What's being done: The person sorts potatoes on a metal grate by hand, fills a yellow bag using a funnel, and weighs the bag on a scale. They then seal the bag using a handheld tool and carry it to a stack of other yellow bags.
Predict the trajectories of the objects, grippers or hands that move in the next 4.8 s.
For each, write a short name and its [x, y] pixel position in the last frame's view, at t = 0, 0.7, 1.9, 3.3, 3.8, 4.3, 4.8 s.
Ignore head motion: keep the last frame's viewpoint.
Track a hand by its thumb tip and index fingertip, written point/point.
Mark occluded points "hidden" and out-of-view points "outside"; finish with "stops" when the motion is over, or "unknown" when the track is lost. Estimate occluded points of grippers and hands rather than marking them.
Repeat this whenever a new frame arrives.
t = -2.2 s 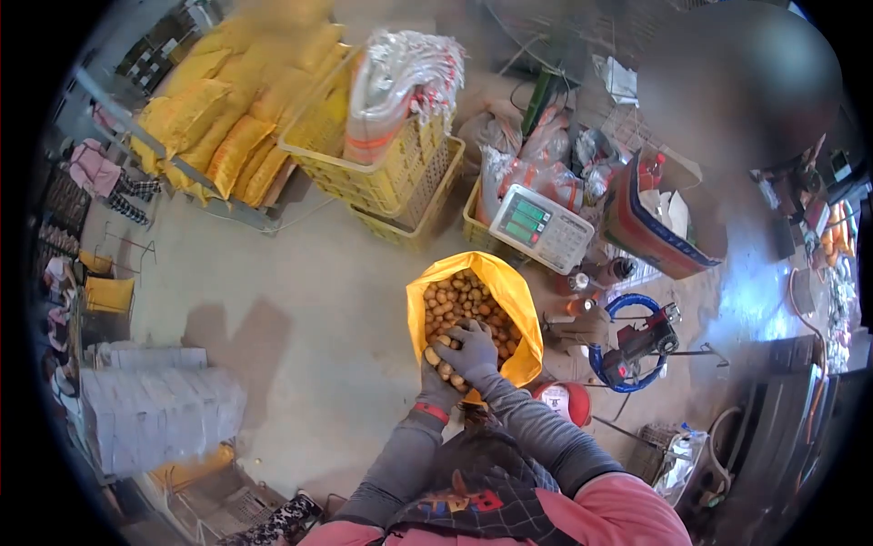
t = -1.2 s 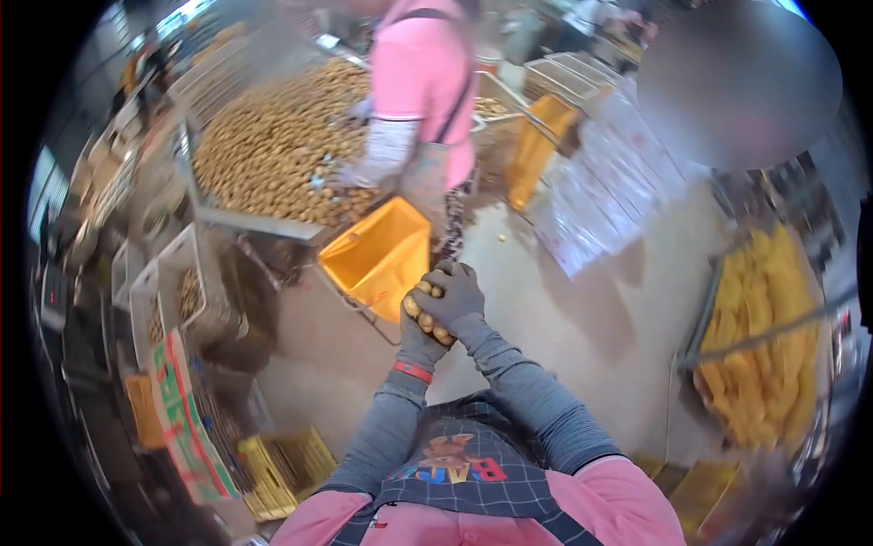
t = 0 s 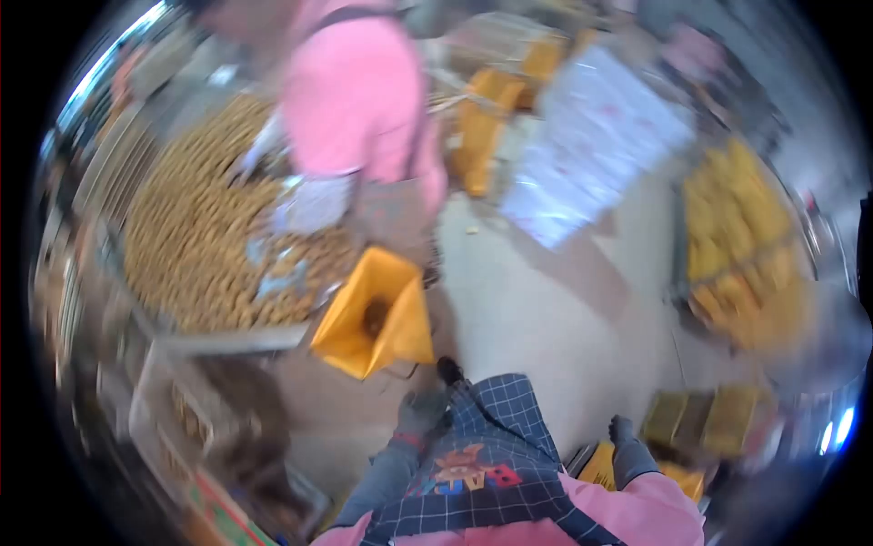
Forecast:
left hand: [435, 404]/[442, 392] [626, 481]/[627, 479] [710, 483]/[708, 488] [354, 346]/[366, 334] [415, 396]/[425, 394] [600, 475]/[603, 484] [666, 472]/[657, 483]
right hand: [616, 413]/[616, 416] [676, 500]/[672, 498] [707, 490]/[713, 485] [384, 304]/[377, 304] [552, 477]/[551, 488] [554, 545]/[548, 545] [678, 522]/[678, 521]

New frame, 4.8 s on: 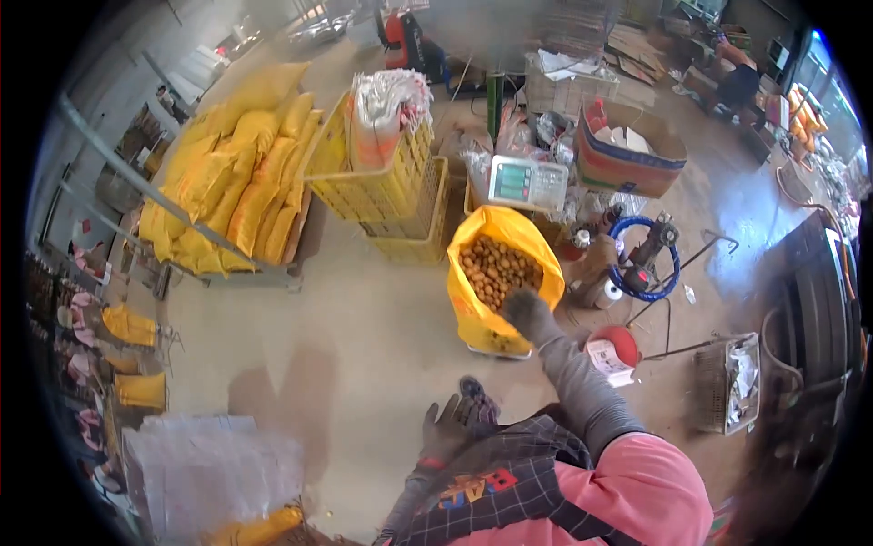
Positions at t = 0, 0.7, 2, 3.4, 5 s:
handful of small potatoes: hidden hidden [459, 274] [425, 499] hidden
left hand: [434, 406]/[457, 397] [479, 267]/[496, 280] [453, 275]/[464, 271] [410, 502]/[410, 483] outside
right hand: [526, 290]/[522, 295] [501, 267]/[499, 275] [448, 274]/[448, 269] [393, 503]/[393, 497] outside

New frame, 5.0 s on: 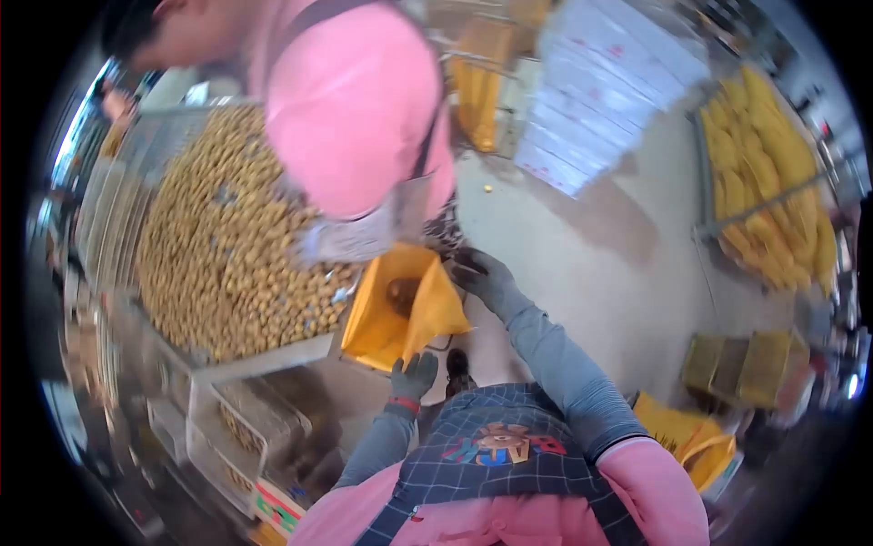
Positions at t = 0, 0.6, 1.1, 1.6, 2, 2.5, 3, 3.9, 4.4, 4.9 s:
yellow woven sack of potatoes: [685, 442] [685, 442] [685, 442] [682, 451] [695, 442] [699, 460] [706, 461] [708, 446] [695, 448] [704, 442]
red and black handheld bag stitcher: [636, 539] [636, 539] [636, 539] [636, 539] [636, 539] [636, 543] [649, 545] [687, 517] [684, 501] [705, 483]
left hand: [410, 363]/[419, 353] [615, 353]/[618, 362] [730, 402]/[720, 409] [742, 418]/[739, 419] [747, 414]/[749, 410] [737, 471]/[742, 471] [713, 504]/[712, 501] [704, 510]/[703, 510] [743, 432]/[738, 435] [743, 432]/[739, 434]
right hand: [476, 259]/[464, 255] [629, 498]/[629, 496] [687, 509]/[688, 508] [716, 498]/[713, 497] [714, 511]/[713, 509] [655, 541]/[646, 544] outside [704, 526]/[700, 526] [701, 505]/[698, 506] [725, 483]/[722, 484]

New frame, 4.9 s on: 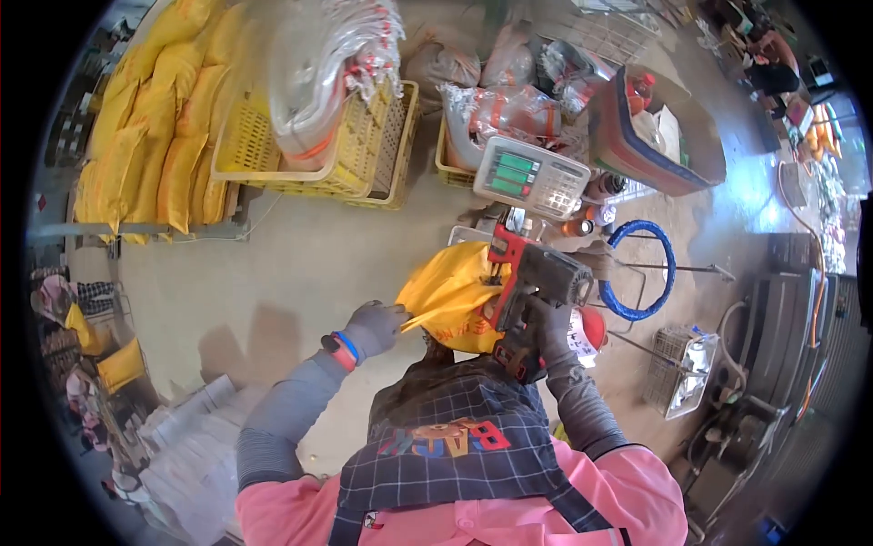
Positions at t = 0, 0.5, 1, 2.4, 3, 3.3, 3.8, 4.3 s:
yellow woven sack of potatoes: [453, 298] [431, 299] [408, 303] [466, 301] [428, 290] [348, 349] [255, 365] [151, 270]
red and black handheld bag stitcher: [532, 289] [494, 299] [444, 303] [651, 271] [647, 273] [647, 273] [647, 273] hidden
left hand: [396, 328]/[405, 317] [402, 343]/[409, 321] [367, 337]/[358, 322] [426, 377]/[425, 360] [382, 301]/[390, 287] [320, 348]/[328, 335] [221, 379]/[227, 370] [93, 283]/[96, 281]
right hand: [527, 299]/[530, 299] [479, 324]/[482, 319] [431, 338]/[435, 328] [648, 287]/[658, 285] [478, 301]/[500, 290] [352, 363]/[370, 351] [248, 410]/[258, 401] [159, 285]/[167, 274]

